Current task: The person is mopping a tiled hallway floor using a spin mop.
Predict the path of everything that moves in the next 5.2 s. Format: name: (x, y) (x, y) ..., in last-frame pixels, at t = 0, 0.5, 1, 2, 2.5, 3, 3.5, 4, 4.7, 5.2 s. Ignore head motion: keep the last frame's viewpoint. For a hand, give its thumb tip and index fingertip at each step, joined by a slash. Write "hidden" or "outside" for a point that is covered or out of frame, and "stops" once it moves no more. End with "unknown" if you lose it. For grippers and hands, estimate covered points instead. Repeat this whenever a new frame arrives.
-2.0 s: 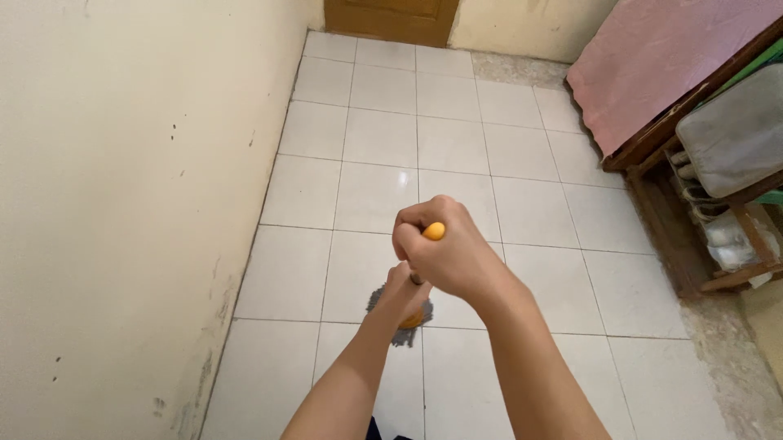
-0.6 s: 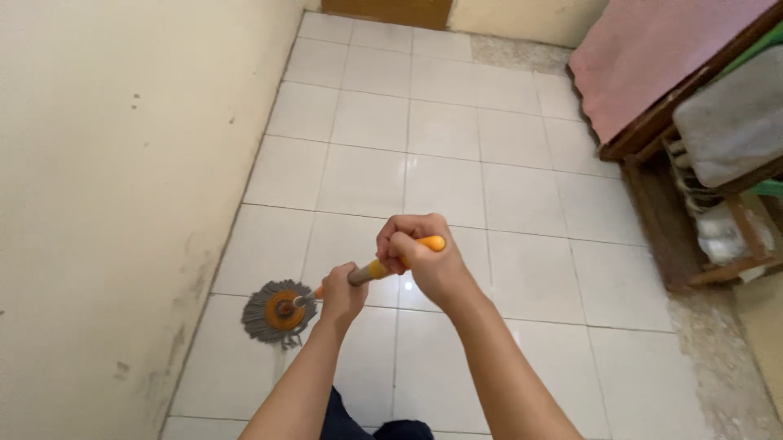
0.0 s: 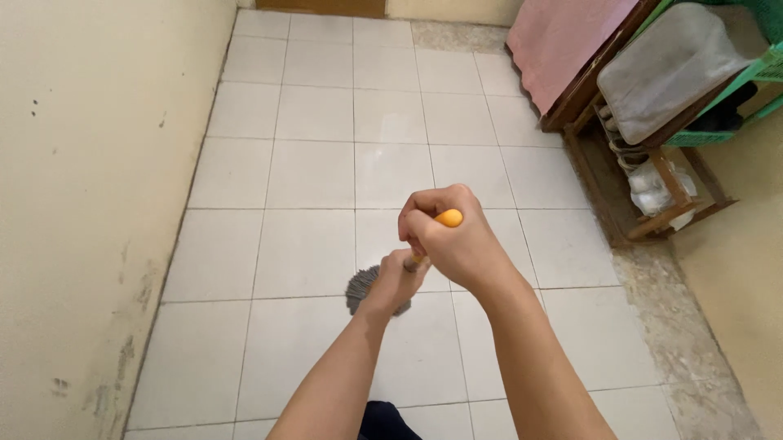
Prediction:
spin mop with orange handle and gray head: (410, 264) (277, 268) (188, 297) (479, 269) (528, 278) (461, 262) (516, 272) (693, 279) (650, 270) (604, 276)
left hand: (430, 257)/(420, 268) (306, 258)/(309, 265) (224, 302)/(210, 302) (479, 265)/(465, 274) (532, 264)/(523, 249) (447, 264)/(443, 268) (489, 273)/(481, 279) (652, 277)/(637, 284) (603, 268)/(595, 274) (554, 282)/(549, 288)
right hand: (413, 224)/(411, 243) (271, 231)/(263, 244) (191, 278)/(180, 290) (540, 224)/(548, 249) (538, 245)/(571, 260) (516, 220)/(529, 239) (606, 238)/(609, 257) outside (753, 232)/(765, 251) (714, 248)/(720, 265)

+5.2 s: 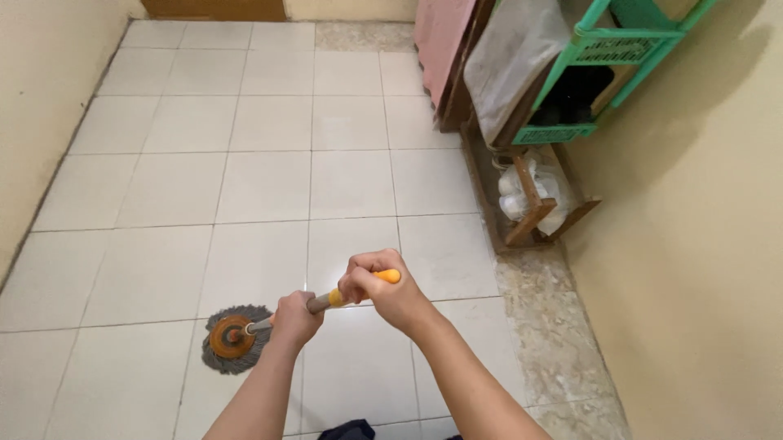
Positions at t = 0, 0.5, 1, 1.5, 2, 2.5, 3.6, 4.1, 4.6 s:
spin mop with orange handle and gray head: (314, 306) (515, 283) (560, 297) (505, 296) (529, 298) (738, 289) (755, 307) (756, 321) (593, 324)
left hand: (323, 307)/(318, 314) (506, 279)/(495, 282) (557, 282)/(548, 277) (488, 293)/(479, 298) (488, 301)/(488, 284) (675, 287)/(677, 274) (705, 293)/(693, 282) (699, 308)/(690, 283) (551, 311)/(544, 298)
right hand: (354, 277)/(357, 298) (591, 237)/(602, 260) (573, 271)/(603, 280) (579, 263)/(586, 280) (640, 269)/(647, 286) outside outside outside (697, 303)/(704, 326)

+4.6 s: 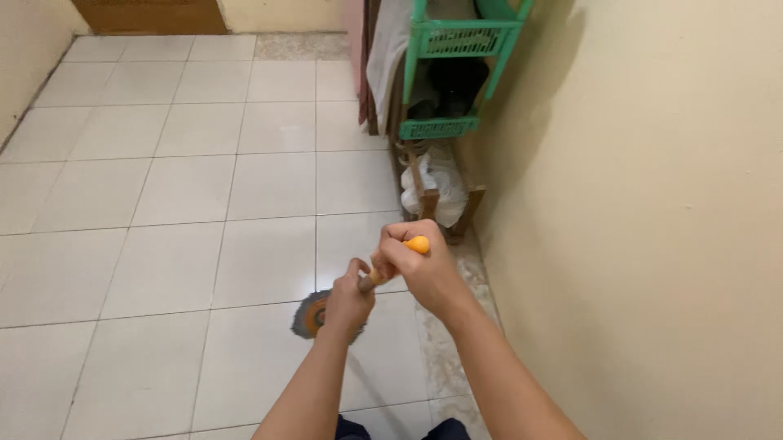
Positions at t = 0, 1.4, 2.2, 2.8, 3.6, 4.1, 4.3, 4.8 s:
spin mop with orange handle and gray head: (363, 285) (512, 297) (319, 291) (114, 307) (177, 321) outside outside outside
left hand: (371, 282)/(366, 270) (520, 294)/(518, 286) (354, 287)/(352, 287) (170, 299)/(166, 305) (241, 305)/(242, 302) (80, 319)/(82, 289) (6, 332)/(5, 312) (57, 339)/(44, 339)
right hand: (385, 246)/(391, 268) (520, 260)/(547, 284) (262, 253)/(274, 266) (56, 265)/(60, 289) (72, 304)/(92, 324) outside outside outside

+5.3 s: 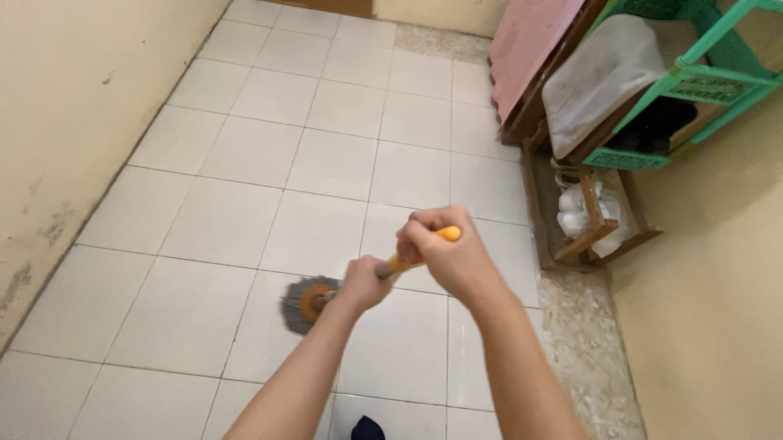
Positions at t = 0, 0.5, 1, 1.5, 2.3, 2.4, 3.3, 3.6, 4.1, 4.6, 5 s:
spin mop with orange handle and gray head: (382, 270) (326, 272) (146, 273) (151, 260) (73, 245) (38, 246) outside outside outside (17, 310) (2, 336)
left hand: (397, 273)/(388, 275) (365, 244)/(361, 235) (212, 263)/(219, 237) (204, 273)/(196, 264) (153, 234)/(156, 227) (132, 231)/(135, 216) outside outside (33, 248)/(30, 249) (115, 286)/(129, 277) (112, 297)/(111, 289)
right hand: (408, 229)/(412, 257) (269, 217)/(299, 226) (15, 211)/(52, 237) (152, 233)/(161, 255) outside outside outside outside outside outside outside

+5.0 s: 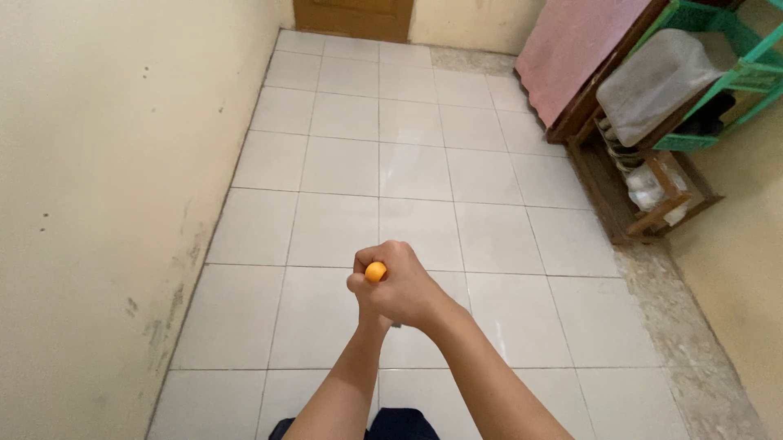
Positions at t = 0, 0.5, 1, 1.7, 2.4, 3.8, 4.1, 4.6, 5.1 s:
spin mop with orange handle and gray head: (382, 293) (253, 275) (193, 276) (331, 292) (229, 276) (394, 311) (387, 328) (315, 301) (379, 297)
left hand: (399, 270)/(388, 266) (287, 251)/(284, 261) (222, 264)/(223, 265) (361, 281)/(355, 286) (257, 260)/(251, 286) (415, 301)/(406, 320) (414, 316)/(412, 291) (337, 288)/(329, 309) (382, 301)/(374, 314)
right hand: (360, 283)/(370, 296) (214, 257)/(228, 271) (179, 257)/(191, 273) (300, 269)/(313, 287) (206, 259)/(210, 272) (393, 280)/(413, 300) (351, 301)/(381, 316) (313, 266)/(326, 285) (428, 251)/(434, 283)

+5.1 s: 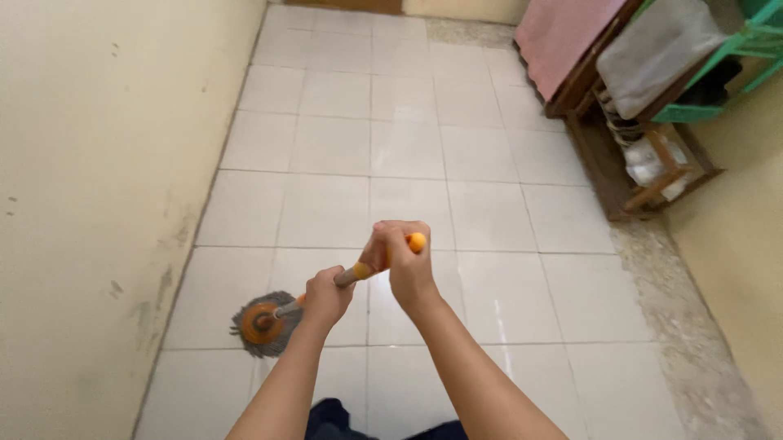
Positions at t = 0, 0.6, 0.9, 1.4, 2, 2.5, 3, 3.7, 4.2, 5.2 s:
spin mop with orange handle and gray head: (343, 280) (497, 303) (550, 305) (523, 277) (499, 259) (551, 271) (489, 261) (687, 277) (709, 276) (730, 272)
left hand: (355, 283)/(347, 297) (503, 303)/(477, 320) (539, 302)/(522, 315) (508, 283)/(500, 284) (486, 265)/(481, 276) (555, 252)/(551, 245) (467, 269)/(462, 278) (651, 273)/(632, 284) (659, 277)/(643, 282) (673, 273)/(664, 285)
right hand: (379, 231)/(385, 264) (567, 268)/(576, 295) (594, 269)/(627, 288) (562, 248)/(590, 264) (566, 221)/(581, 242) (556, 231)/(576, 243) (564, 219)/(565, 238) outside outside outside

